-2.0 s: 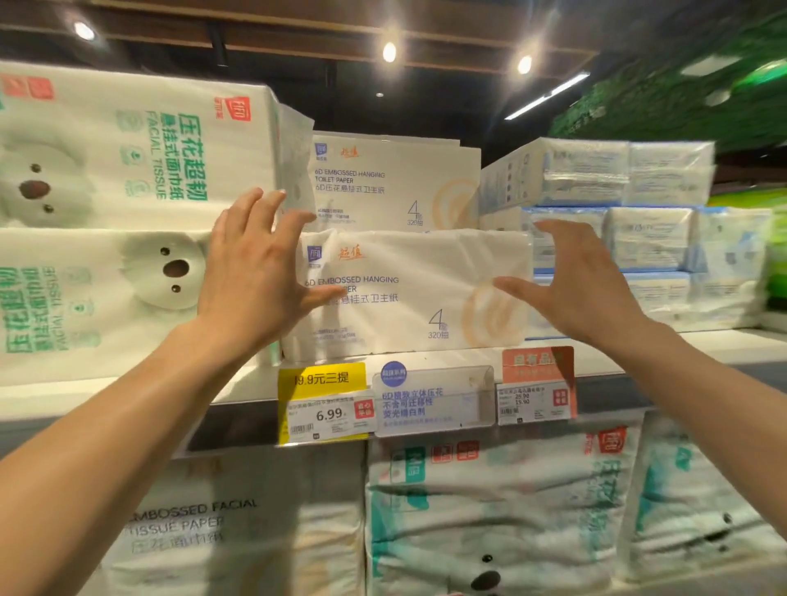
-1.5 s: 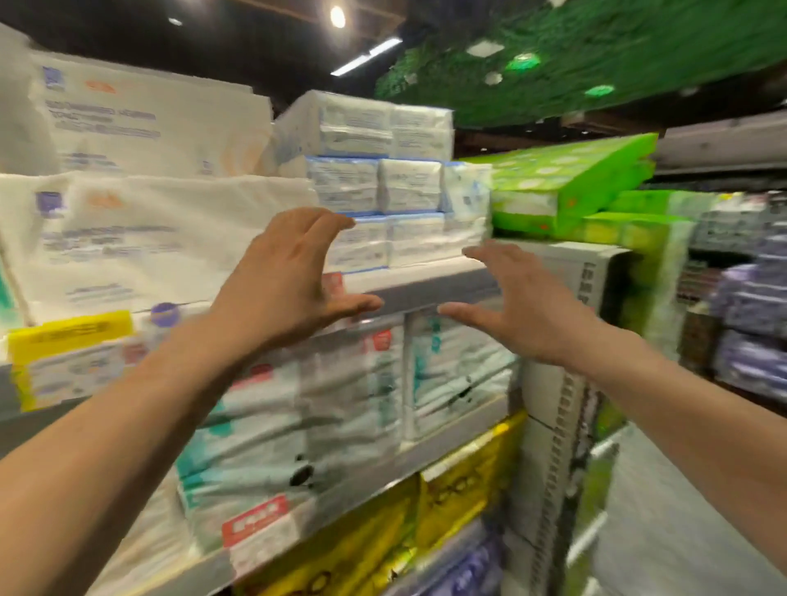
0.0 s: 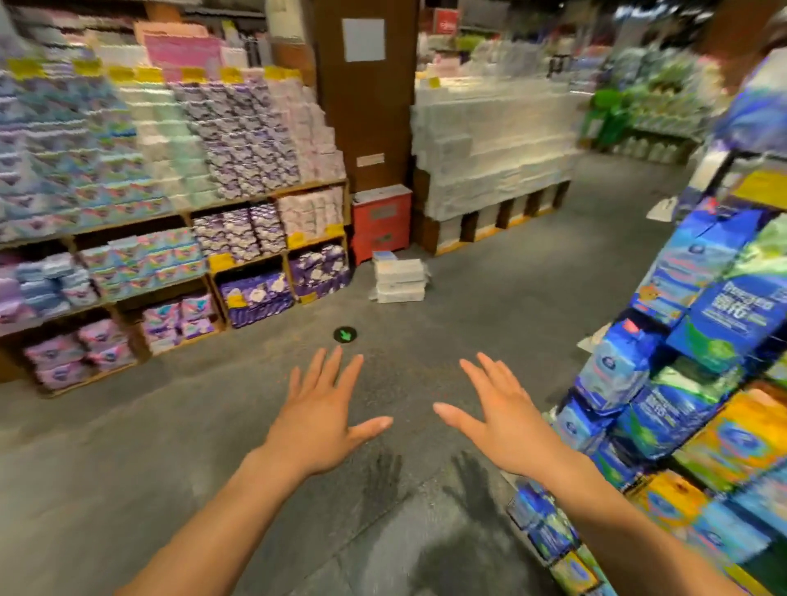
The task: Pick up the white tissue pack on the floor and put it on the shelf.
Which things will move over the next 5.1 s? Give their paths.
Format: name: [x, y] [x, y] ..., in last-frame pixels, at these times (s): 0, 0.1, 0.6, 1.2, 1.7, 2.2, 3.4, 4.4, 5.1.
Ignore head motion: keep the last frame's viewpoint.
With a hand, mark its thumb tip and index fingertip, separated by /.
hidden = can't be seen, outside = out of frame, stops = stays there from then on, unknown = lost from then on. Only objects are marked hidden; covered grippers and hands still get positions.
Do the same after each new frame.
white tissue pack: [400, 270] [400, 270] [400, 270] [400, 270] [400, 270] [400, 270] [400, 245] [366, 141] [284, 199]
left hand: [391, 416]/[361, 347] [405, 367]/[379, 315] [403, 241]/[384, 224] [397, 172]/[389, 174] [410, 172]/[399, 177] [405, 217]/[396, 218] [389, 238]/[373, 242] [351, 137]/[338, 144] [288, 187]/[274, 203]
right hand: [441, 404]/[463, 356] [447, 360]/[469, 327] [440, 232]/[455, 227] [418, 180]/[434, 184] [426, 176]/[436, 177] [418, 216]/[426, 215] [411, 238]/[417, 238] [373, 135]/[371, 136] [270, 175]/[252, 182]

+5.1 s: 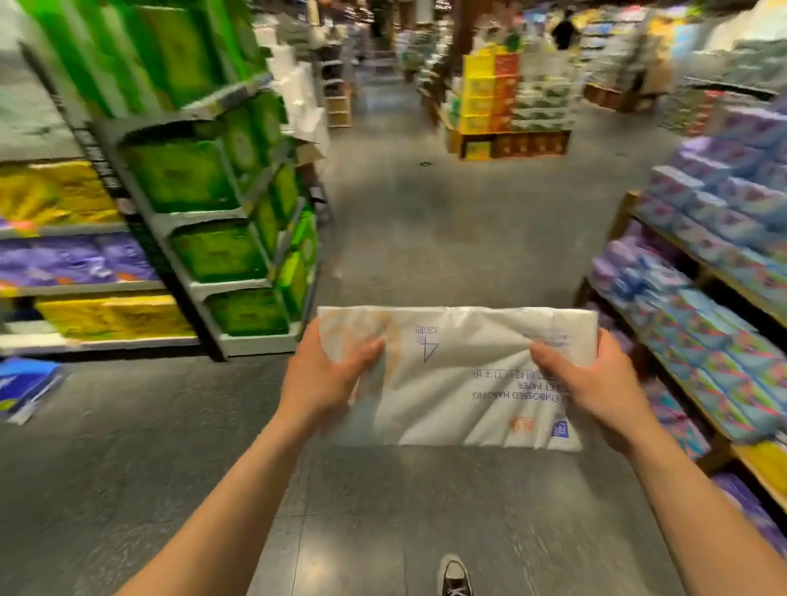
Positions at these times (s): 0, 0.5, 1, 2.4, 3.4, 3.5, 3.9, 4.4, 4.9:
white tissue pack: [455, 376] [217, 233] [9, 164] outside outside outside outside outside outside
left hand: [383, 340]/[354, 320] [141, 214]/[100, 229] outside outside outside outside outside outside outside
right hand: [527, 349]/[554, 339] [248, 182]/[264, 178] [42, 117]/[61, 110] outside outside outside outside outside outside

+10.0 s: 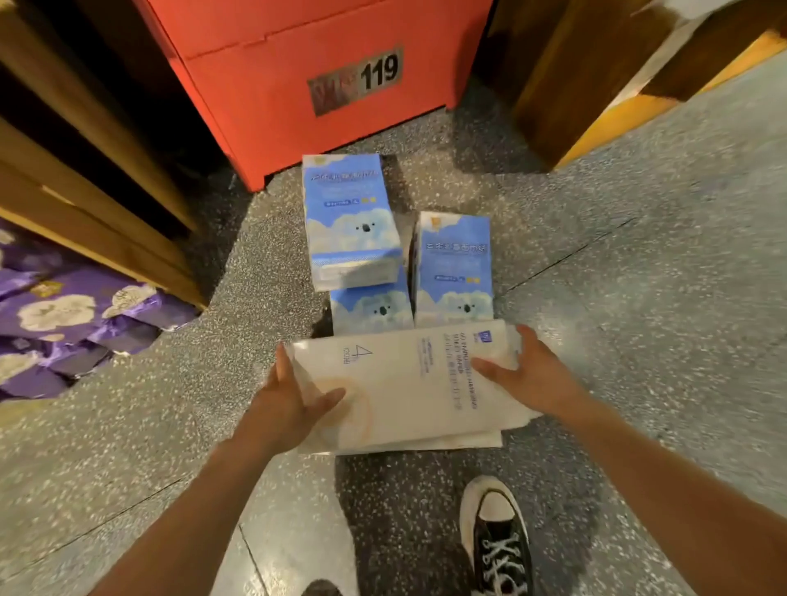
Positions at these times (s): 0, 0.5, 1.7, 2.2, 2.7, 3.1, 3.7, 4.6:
left hand: [347, 391]/[282, 339] [340, 375]/[301, 358] unknown
right hand: [471, 362]/[508, 333] [471, 356]/[479, 346] unknown

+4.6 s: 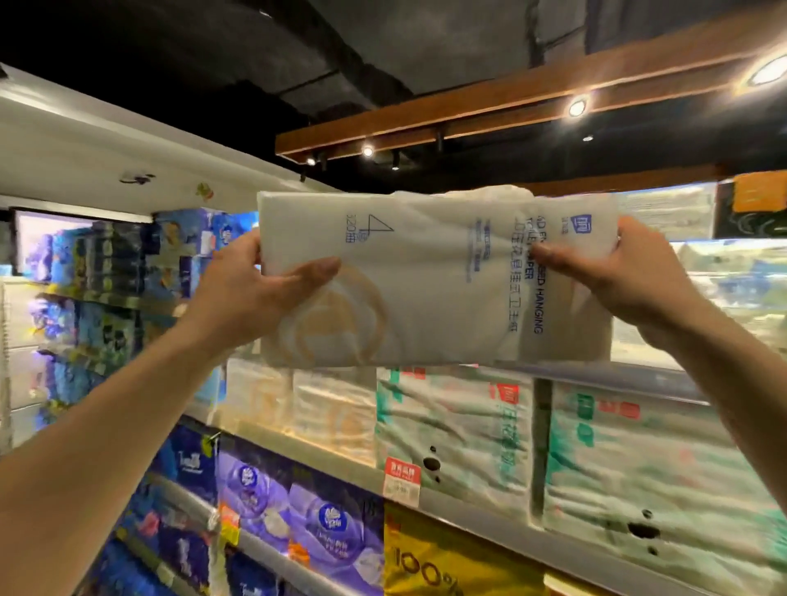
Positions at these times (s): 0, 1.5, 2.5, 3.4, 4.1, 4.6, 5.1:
white tissue pack: [438, 279] [394, 291] hidden hidden hidden hidden hidden
left hand: [336, 265]/[309, 242] [343, 288]/[335, 260] unknown
right hand: [533, 250]/[540, 245] [435, 277]/[502, 238] unknown

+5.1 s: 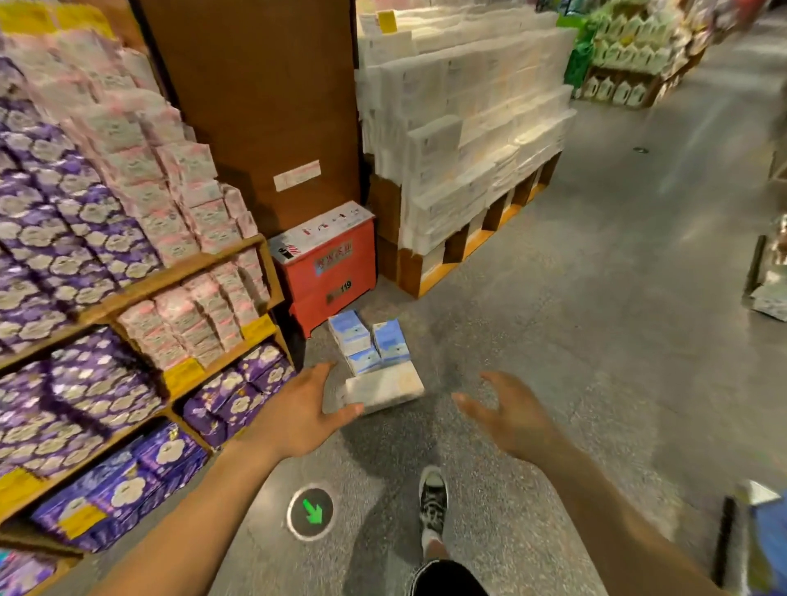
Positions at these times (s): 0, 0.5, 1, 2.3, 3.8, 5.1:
white tissue pack: [384, 387] [384, 387] [384, 387] [378, 323] hidden hidden
left hand: [364, 405]/[335, 357] [378, 279]/[356, 262] [367, 351]/[352, 338] [347, 321]/[342, 327] unknown
right hand: [455, 395]/[478, 369] [425, 267]/[439, 261] [400, 338]/[416, 329] [396, 306]/[403, 306] outside unknown

